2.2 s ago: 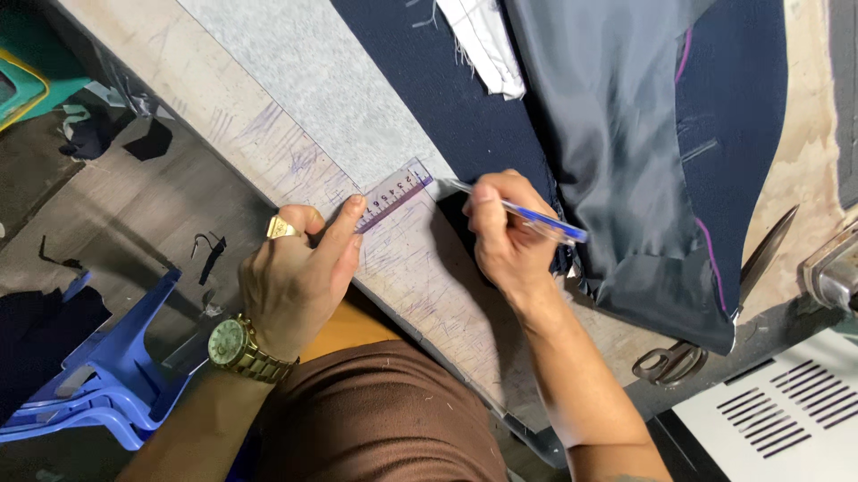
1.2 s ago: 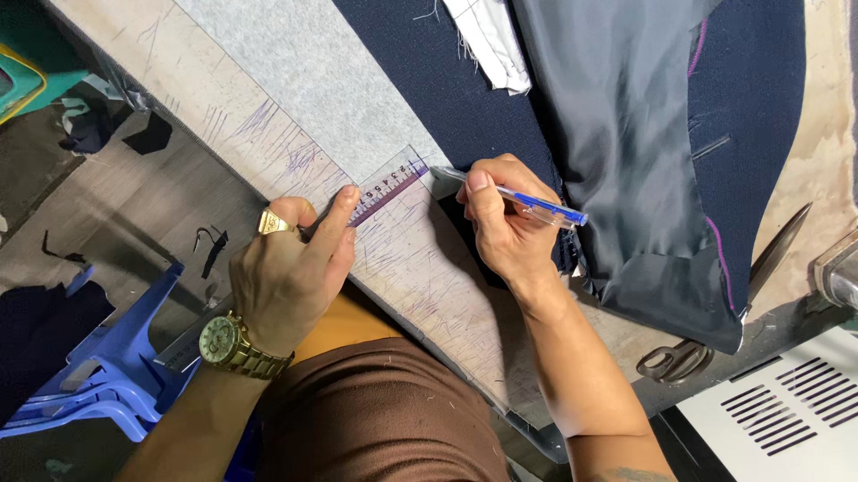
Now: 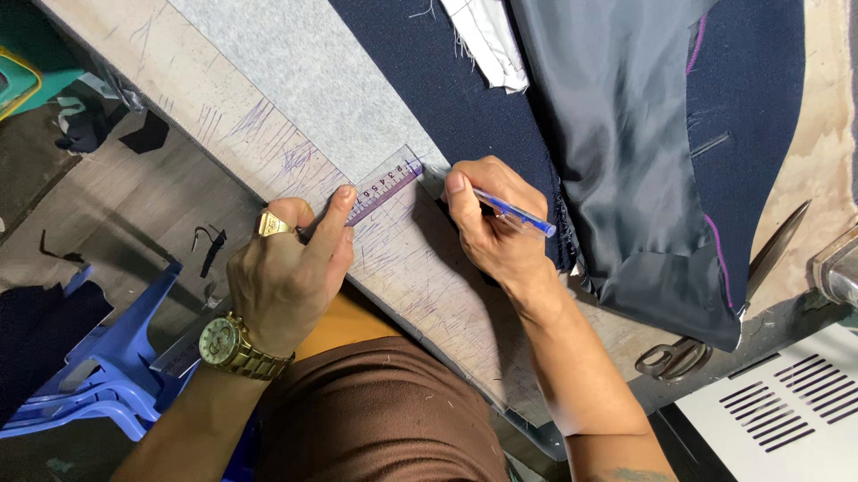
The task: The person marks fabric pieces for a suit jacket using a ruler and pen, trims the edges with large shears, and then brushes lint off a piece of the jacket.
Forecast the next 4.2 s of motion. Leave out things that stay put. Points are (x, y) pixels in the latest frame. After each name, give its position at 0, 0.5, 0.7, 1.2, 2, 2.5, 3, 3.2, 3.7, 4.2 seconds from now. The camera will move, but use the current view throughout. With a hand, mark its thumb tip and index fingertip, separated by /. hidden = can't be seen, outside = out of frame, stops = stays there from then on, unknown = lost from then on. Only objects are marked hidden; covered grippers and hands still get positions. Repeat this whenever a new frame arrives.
clear plastic ruler with purple edge: (298, 253) (288, 246) (290, 246) (289, 245) (289, 243) (215, 197) (394, 111) (421, 108) (440, 145) (450, 153)
blue and clear ballpoint pen: (489, 199) (511, 195) (502, 190) (502, 188) (487, 190) (524, 243) (437, 285) (424, 289) (379, 270) (399, 262)
left hand: (344, 227)/(349, 191) (333, 219)/(338, 181) (336, 217)/(339, 180) (335, 219)/(343, 183) (336, 219)/(343, 182) (214, 195)/(207, 168) (398, 121)/(410, 113) (419, 103)/(460, 118) (429, 120)/(471, 150) (435, 126)/(476, 158)
right hand: (455, 171)/(444, 185) (476, 163)/(459, 179) (467, 163)/(452, 175) (464, 160)/(451, 172) (451, 163)/(439, 175) (499, 214)/(492, 203) (446, 244)/(467, 235) (442, 252)/(459, 247) (399, 244)/(412, 243) (424, 233)/(423, 235)

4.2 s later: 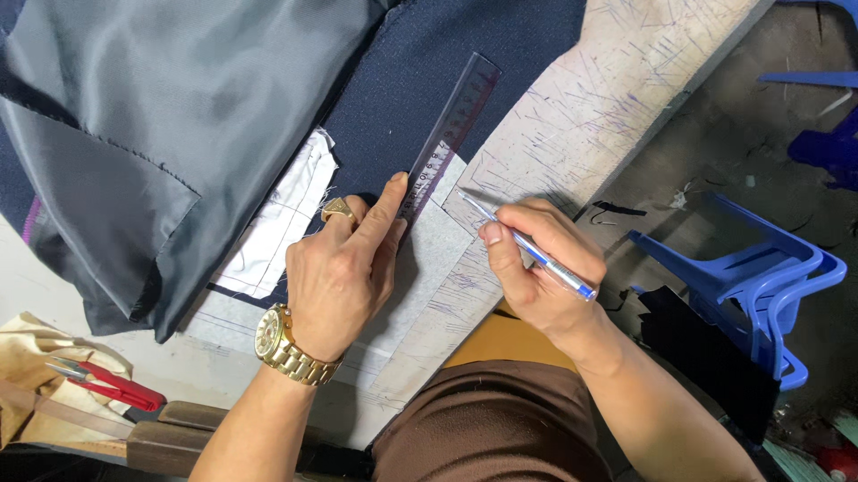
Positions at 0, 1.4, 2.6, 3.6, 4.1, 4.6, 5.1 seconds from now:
clear plastic ruler with purple edge: (412, 201) (410, 199) (404, 212) (349, 349) stops
blue and clear ballpoint pen: (526, 242) (470, 254) (499, 219) (530, 268) (512, 268) stops
left hand: (395, 222)/(406, 175) (396, 223)/(396, 174) (389, 223)/(391, 176) (367, 315)/(362, 301) stops
right hand: (492, 221)/(495, 216) (442, 234)/(440, 218) (477, 206)/(476, 193) (489, 268)/(485, 263) (474, 259)/(473, 262) (472, 256)/(472, 260) (474, 252)/(474, 256)

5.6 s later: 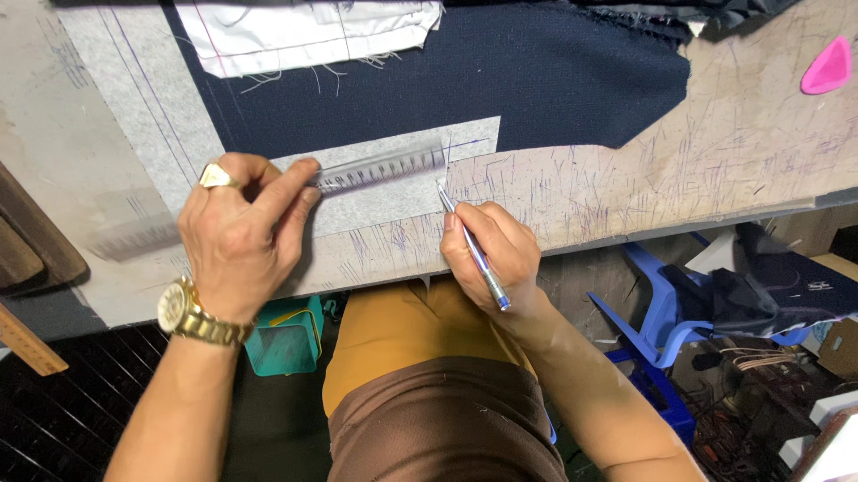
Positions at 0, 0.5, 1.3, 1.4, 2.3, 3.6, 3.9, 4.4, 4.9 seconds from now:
clear plastic ruler with purple edge: (268, 201) (399, 196) (419, 195) (420, 194) (382, 218) (267, 198) stops
blue and clear ballpoint pen: (473, 248) (534, 242) (532, 232) (532, 232) (535, 233) (501, 257) (484, 255) (475, 249) (474, 249)
left hand: (307, 185)/(312, 168) (424, 231)/(410, 174) (442, 239)/(427, 155) (442, 238)/(427, 154) (416, 205)/(383, 196) (351, 179)/(352, 156) stops
right hand: (453, 214)/(452, 213) (506, 215)/(496, 212) (502, 215)/(508, 200) (503, 215)/(508, 202) (508, 208)/(512, 200) (475, 233)/(475, 224) (457, 225)/(456, 231) (452, 217)/(455, 223) (453, 217)/(455, 224)

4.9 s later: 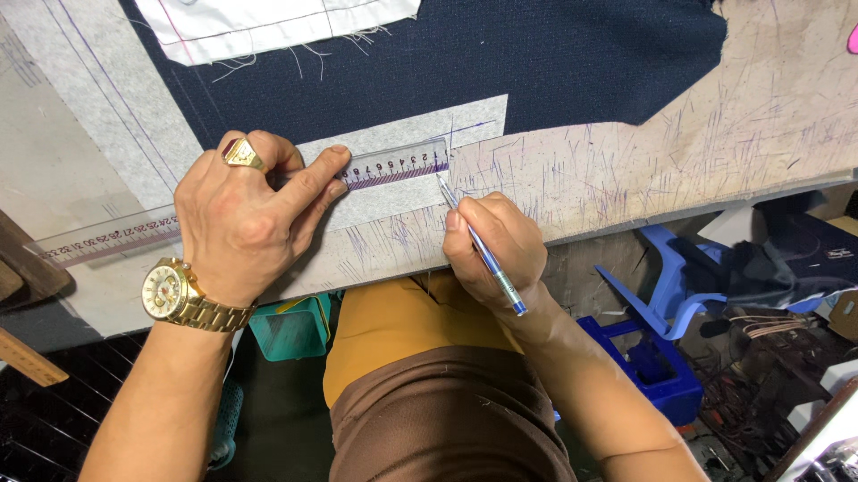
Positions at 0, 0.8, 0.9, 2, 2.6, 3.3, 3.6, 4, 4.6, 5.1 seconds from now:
clear plastic ruler with purple edge: (245, 204) (245, 203) (244, 203) (413, 189) (417, 188) (415, 192) (415, 193) (414, 192) (414, 192) (411, 199)
blue and clear ballpoint pen: (481, 245) (481, 243) (482, 243) (500, 246) (564, 226) (537, 192) (511, 183) (504, 174) (478, 260) (506, 272)
left hand: (343, 172)/(345, 151) (341, 169)/(342, 151) (342, 169)/(341, 150) (434, 238)/(423, 155) (438, 229)/(426, 159) (432, 233)/(421, 160) (432, 229)/(422, 158) (429, 229)/(422, 157) (430, 229)/(420, 160) (425, 239)/(419, 163)
right hand: (456, 211)/(459, 218) (457, 210)/(460, 209) (456, 209)/(460, 207) (470, 215)/(455, 192) (531, 207)/(532, 188) (504, 183)/(509, 163) (478, 173)/(478, 158) (472, 164)/(472, 150) (451, 247)/(447, 238) (466, 267)/(468, 261)

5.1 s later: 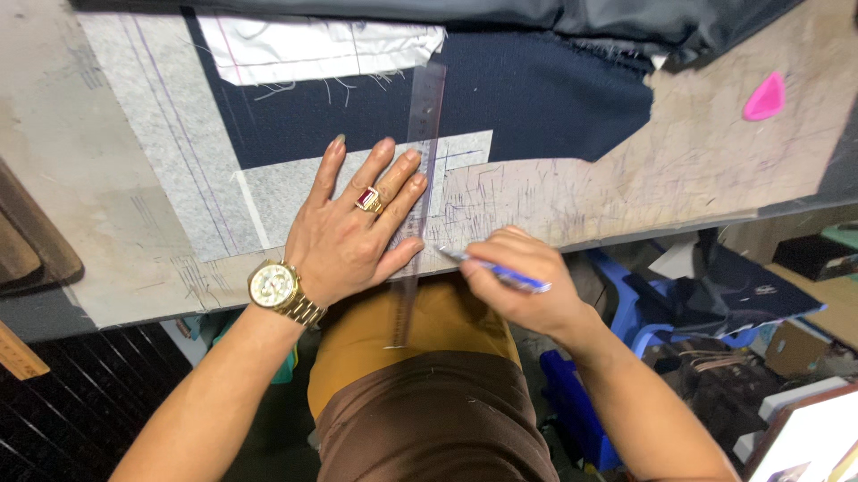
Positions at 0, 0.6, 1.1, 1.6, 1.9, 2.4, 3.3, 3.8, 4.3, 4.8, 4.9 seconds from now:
clear plastic ruler with purple edge: (416, 206) (377, 290) (428, 286) stops
blue and clear ballpoint pen: (493, 269) (550, 229) (552, 210) (546, 210) (515, 208) (500, 212) stops
left hand: (424, 241)/(425, 176) (383, 271)/(363, 257) (433, 267)/(414, 245) (432, 266)/(410, 242) stops
right hand: (460, 264)/(462, 259) (515, 234)/(508, 222) (530, 220)/(521, 215) (516, 218)/(512, 217) (482, 217)/(481, 213) (466, 218)/(467, 217) stops

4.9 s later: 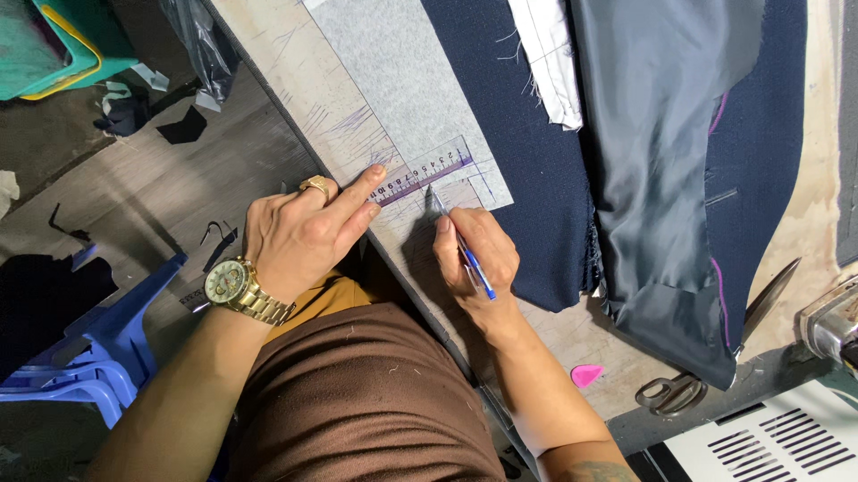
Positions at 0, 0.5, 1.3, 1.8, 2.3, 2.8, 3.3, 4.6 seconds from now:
clear plastic ruler with purple edge: (345, 212) (345, 210) (171, 339) outside (397, 14) (380, 52) (370, 50) (375, 46)
blue and clear ballpoint pen: (463, 244) (464, 243) (469, 231) (445, 220) (401, 291) (406, 214) (401, 191) (393, 188)
left hand: (368, 206)/(383, 170) (369, 206)/(384, 170) (137, 364)/(136, 395) outside outside outside/(346, 0) outside outside
right hand: (445, 217)/(441, 218) (447, 214)/(445, 216) (447, 205)/(447, 219) (432, 186)/(424, 194) (443, 272)/(448, 270) (433, 210)/(460, 221) (414, 202)/(449, 197) (412, 203)/(447, 187)

